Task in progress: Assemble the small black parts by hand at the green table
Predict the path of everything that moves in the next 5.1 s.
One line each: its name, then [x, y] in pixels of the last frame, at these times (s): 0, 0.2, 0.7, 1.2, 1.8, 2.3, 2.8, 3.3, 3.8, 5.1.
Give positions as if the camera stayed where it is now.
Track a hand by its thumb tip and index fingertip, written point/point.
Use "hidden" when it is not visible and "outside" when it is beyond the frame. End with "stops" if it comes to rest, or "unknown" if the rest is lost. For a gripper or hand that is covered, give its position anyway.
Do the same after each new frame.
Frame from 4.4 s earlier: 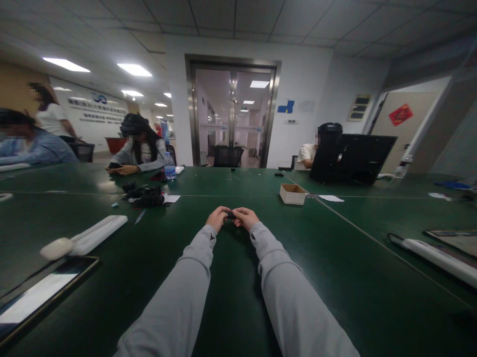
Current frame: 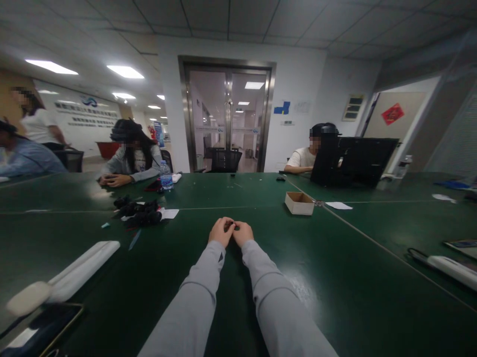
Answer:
left hand: [233, 226]/[234, 223] [234, 225]/[235, 222] [235, 223]/[235, 220] [231, 222]/[227, 218] [227, 226]/[225, 223] [231, 230]/[229, 226] [230, 234]/[228, 229] [227, 233]/[226, 229] [227, 230]/[226, 234] [228, 230]/[227, 228]
right hand: [233, 229]/[229, 225] [234, 229]/[229, 225] [235, 227]/[231, 224] [229, 226]/[228, 226] [235, 229]/[235, 224] [238, 226]/[239, 227] stops

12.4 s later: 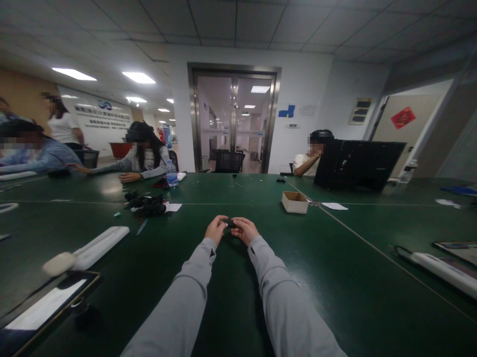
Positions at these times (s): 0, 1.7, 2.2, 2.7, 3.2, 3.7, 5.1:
right hand: [234, 221]/[234, 220] [227, 226]/[232, 222] [228, 227]/[231, 223] [231, 230]/[229, 230] [230, 234]/[232, 233] [232, 232]/[234, 229] [230, 233]/[226, 227]

